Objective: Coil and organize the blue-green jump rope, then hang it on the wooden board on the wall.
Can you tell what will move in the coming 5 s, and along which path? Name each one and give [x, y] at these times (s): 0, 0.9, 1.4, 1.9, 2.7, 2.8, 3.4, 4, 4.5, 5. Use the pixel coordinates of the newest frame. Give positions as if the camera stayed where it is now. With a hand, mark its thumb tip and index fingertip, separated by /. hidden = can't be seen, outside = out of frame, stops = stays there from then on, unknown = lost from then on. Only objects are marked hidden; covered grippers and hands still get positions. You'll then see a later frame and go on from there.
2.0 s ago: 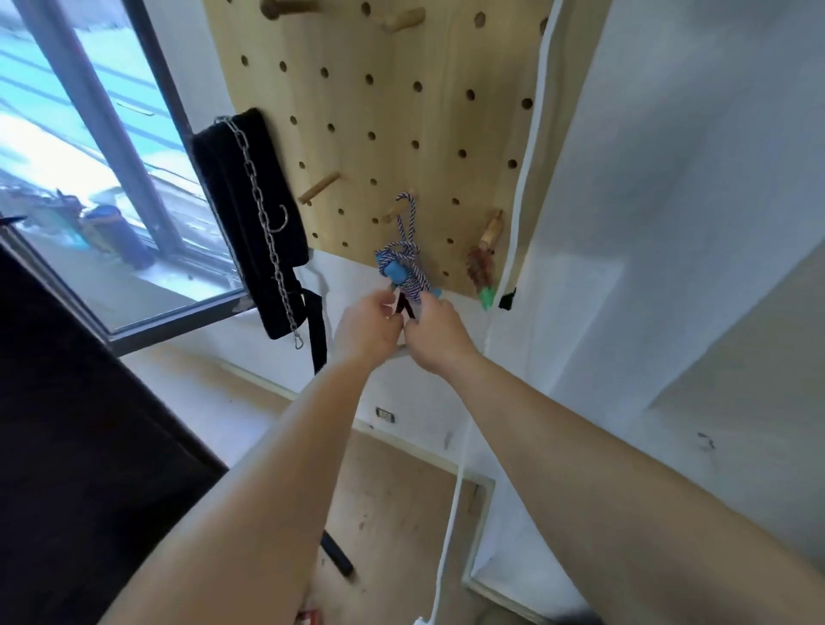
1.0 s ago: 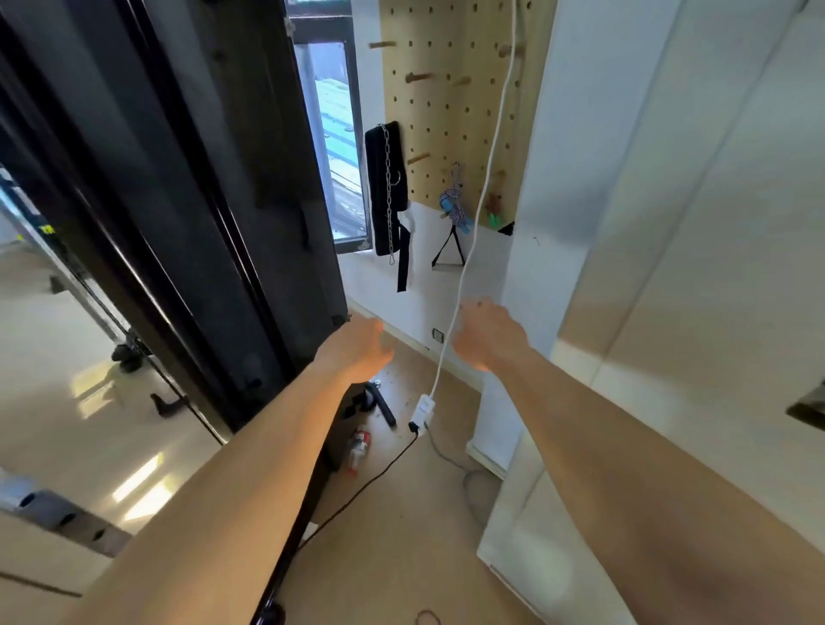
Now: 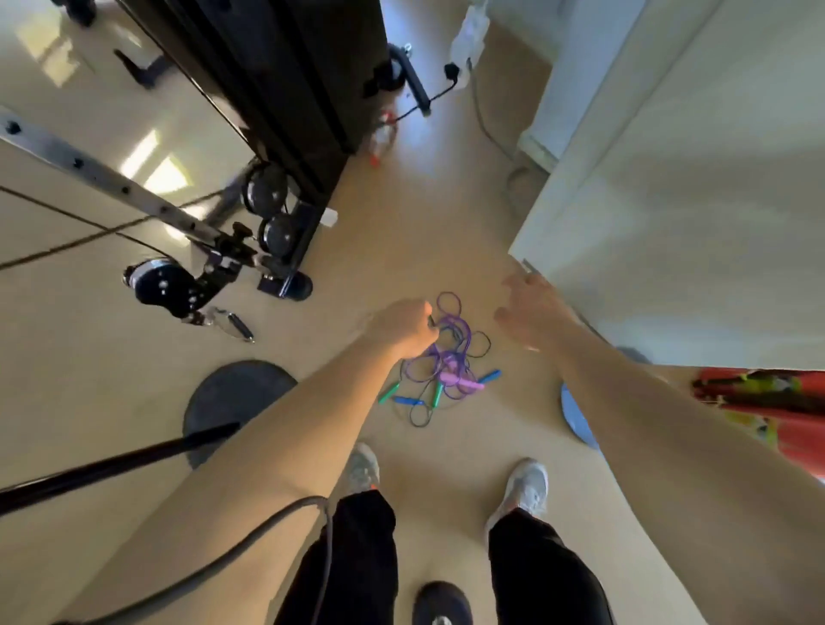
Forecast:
blue-green jump rope with green handles: [436, 365] [436, 365] [439, 373] [454, 393] [452, 437] [448, 436] [438, 413] [486, 398] [464, 397] [466, 399]
left hand: [433, 325]/[426, 313] [437, 402]/[428, 398] [447, 409]/[437, 398] [462, 395]/[455, 389] [458, 422]/[465, 423] [455, 421]/[459, 419] [431, 389]/[437, 380] [446, 408]/[442, 414] [456, 398]/[460, 397] [443, 402]/[444, 414]
right hand: [505, 309]/[509, 285] [471, 362]/[468, 354] [457, 369]/[457, 362] [464, 384]/[461, 378] [485, 429]/[475, 417] [466, 425]/[457, 417] [443, 415]/[455, 419] [511, 382]/[519, 392] [484, 390]/[493, 402] [497, 380]/[508, 392]

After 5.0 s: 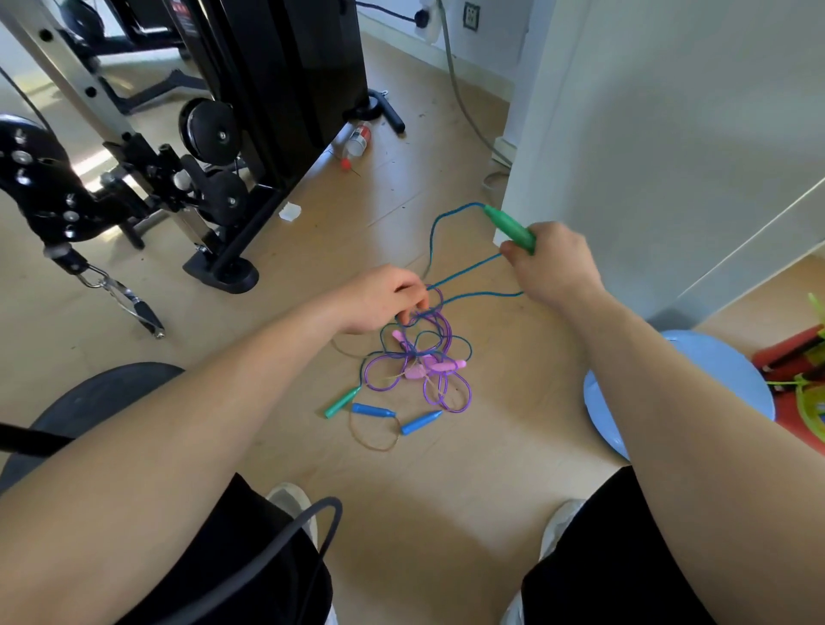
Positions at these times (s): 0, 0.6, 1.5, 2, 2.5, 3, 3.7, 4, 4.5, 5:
blue-green jump rope with green handles: [458, 273] [437, 263] [446, 263] [437, 274] [454, 305] [439, 285] [420, 242] [437, 199] [492, 176] [488, 243]
left hand: [420, 289]/[423, 311] [419, 249]/[422, 269] [424, 239]/[431, 260] [424, 259]/[426, 281] [385, 267]/[381, 291] [383, 295]/[372, 325] [424, 203]/[420, 235] [381, 262]/[380, 304] outside [456, 206]/[446, 242]
right hand: [506, 242]/[525, 259] [452, 245]/[466, 270] [454, 253]/[461, 272] [452, 267]/[456, 283] [513, 262]/[519, 269] [486, 239]/[505, 260] [437, 213]/[441, 235] [523, 34]/[529, 77] [614, 93]/[626, 128] [503, 186]/[511, 217]

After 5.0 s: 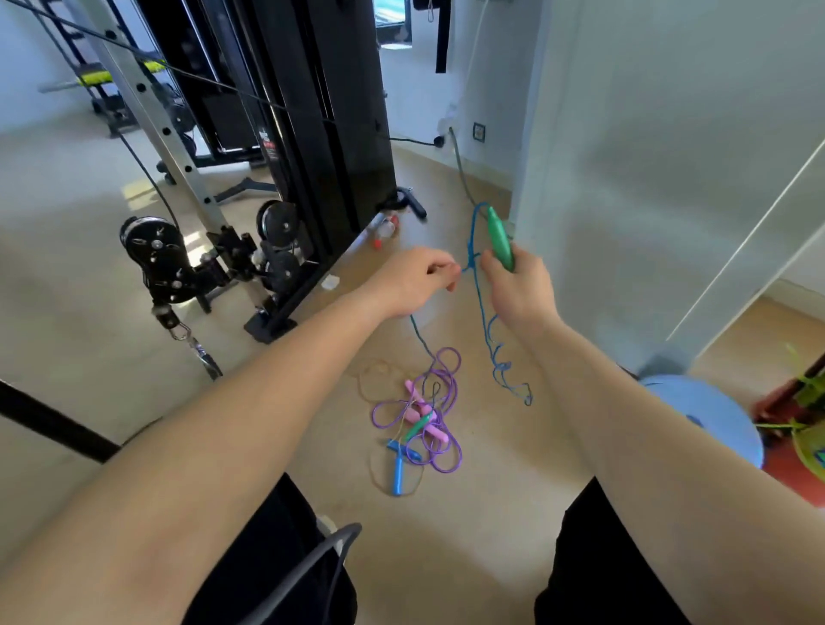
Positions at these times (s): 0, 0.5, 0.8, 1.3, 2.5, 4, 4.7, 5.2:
blue-green jump rope with green handles: [477, 290] [464, 322] [466, 341] [533, 319] [532, 285] [425, 375] [428, 396] [433, 398]
left hand: [455, 267]/[450, 290] [472, 306]/[465, 323] [472, 316]/[461, 331] [378, 339]/[377, 358] [376, 381]/[376, 395] [436, 340]/[447, 344] [444, 378]/[451, 384] [447, 370]/[459, 373]
right hand: [484, 255]/[490, 273] [466, 282]/[471, 297] [465, 307]/[469, 317] [557, 281]/[564, 287] [550, 253]/[554, 256] [434, 362]/[458, 392] [455, 349]/[466, 364] [455, 352]/[469, 361]

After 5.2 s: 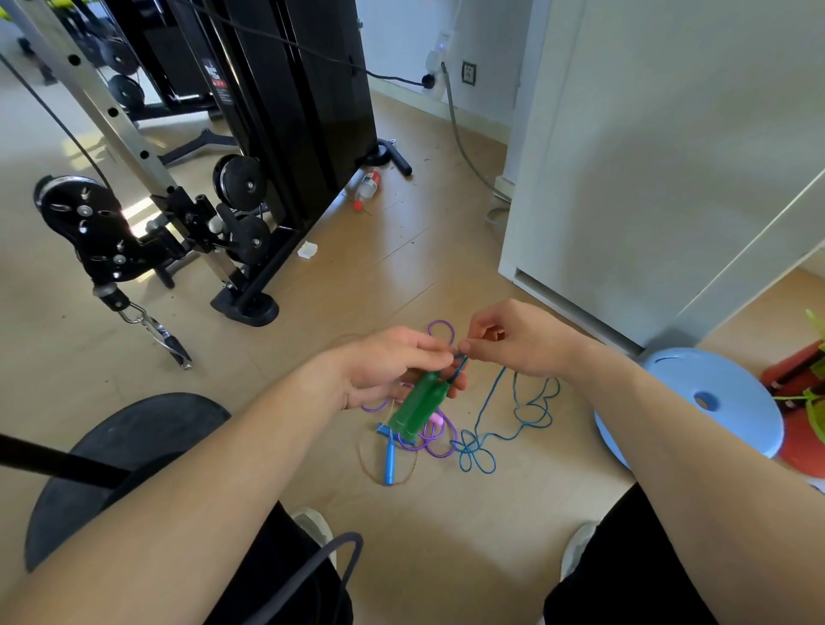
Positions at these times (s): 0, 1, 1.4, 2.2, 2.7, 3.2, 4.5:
blue-green jump rope with green handles: [432, 399] [437, 386] [460, 390] [439, 387] [445, 361] [452, 354] [448, 351]
left hand: [448, 366]/[463, 367] [438, 335]/[450, 348] [446, 319]/[456, 310] [432, 333]/[432, 306] [434, 319]/[447, 280] [433, 329]/[453, 288] [434, 308]/[450, 288]
right hand: [457, 343]/[476, 353] [472, 332]/[490, 341] [460, 347]/[460, 355] [426, 377]/[413, 376] [437, 345]/[435, 342] [450, 358]/[444, 345] [413, 363]/[440, 350]

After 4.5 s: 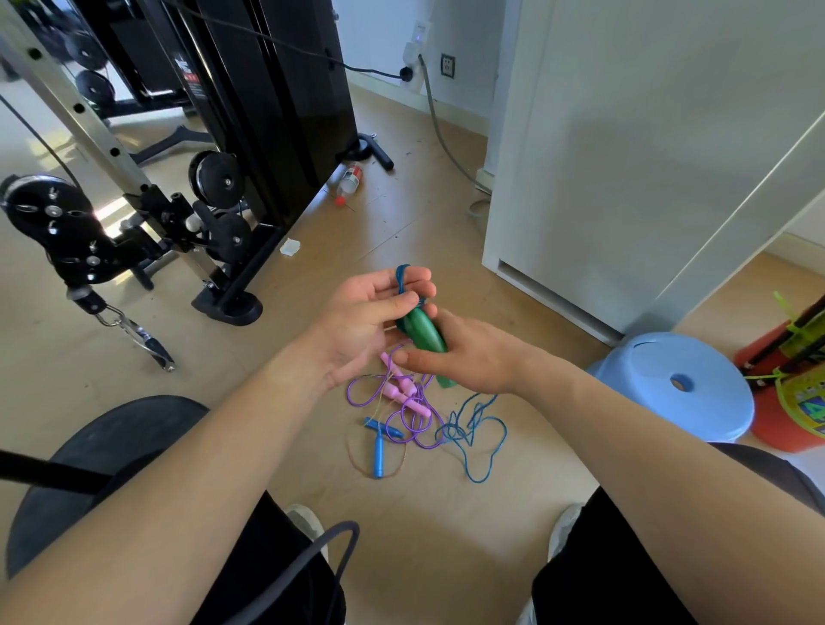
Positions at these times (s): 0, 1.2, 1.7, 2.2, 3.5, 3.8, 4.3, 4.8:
blue-green jump rope with green handles: [428, 341] [441, 373] [438, 374] [443, 376] [434, 374] [430, 381] [423, 386] [416, 389]
left hand: [413, 299]/[428, 279] [426, 331]/[423, 320] [428, 330]/[426, 324] [426, 342]/[433, 339] [419, 323]/[437, 306] [423, 328]/[442, 325] [440, 363]/[438, 340] [433, 361]/[426, 344]
right hand: [393, 354]/[421, 341] [438, 317]/[440, 314] [442, 325]/[444, 330] [451, 332]/[452, 350] [431, 328]/[438, 334] [436, 333]/[444, 340] [439, 343]/[445, 339] [432, 342]/[437, 335]

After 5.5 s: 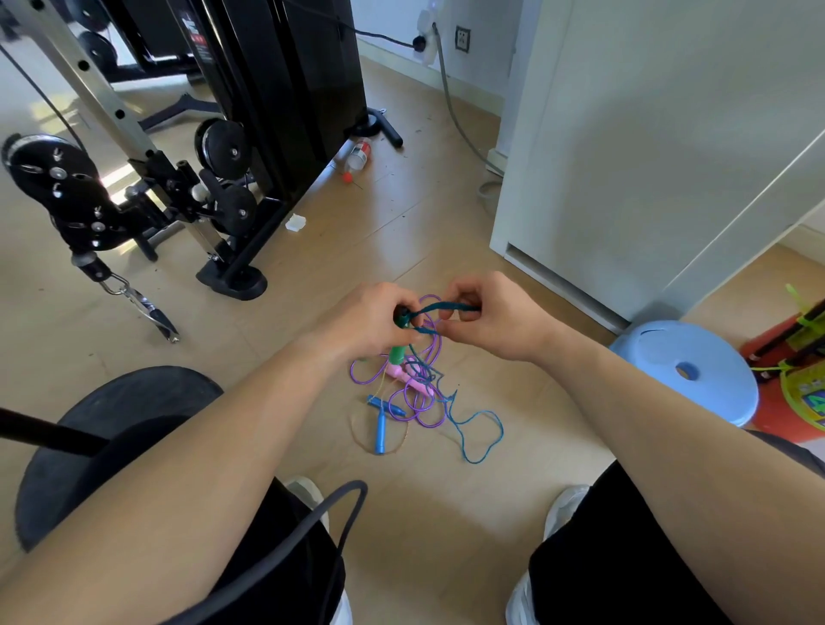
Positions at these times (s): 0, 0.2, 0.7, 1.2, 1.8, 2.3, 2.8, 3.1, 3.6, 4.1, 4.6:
blue-green jump rope with green handles: [420, 345] [410, 342] [406, 346] [415, 369] [411, 371] [412, 354] [409, 350] [409, 364] [417, 372] [413, 370] [413, 356]
left hand: [419, 337]/[415, 327] [403, 342]/[408, 330] [402, 345]/[403, 342] [427, 347]/[421, 348] [428, 354]/[423, 353] [413, 344]/[411, 338] [397, 339]/[395, 335] [425, 343]/[420, 342] [422, 355]/[414, 348] [423, 350]/[421, 347] [408, 352]/[404, 346]
right hand: [443, 325]/[450, 320] [460, 336]/[465, 328] [476, 329]/[468, 314] [446, 344]/[439, 344] [438, 338]/[428, 331] [469, 312]/[471, 317] [525, 324]/[522, 331] [447, 342]/[446, 331] [456, 322]/[462, 333] [448, 353]/[456, 346] [472, 301]/[489, 326]

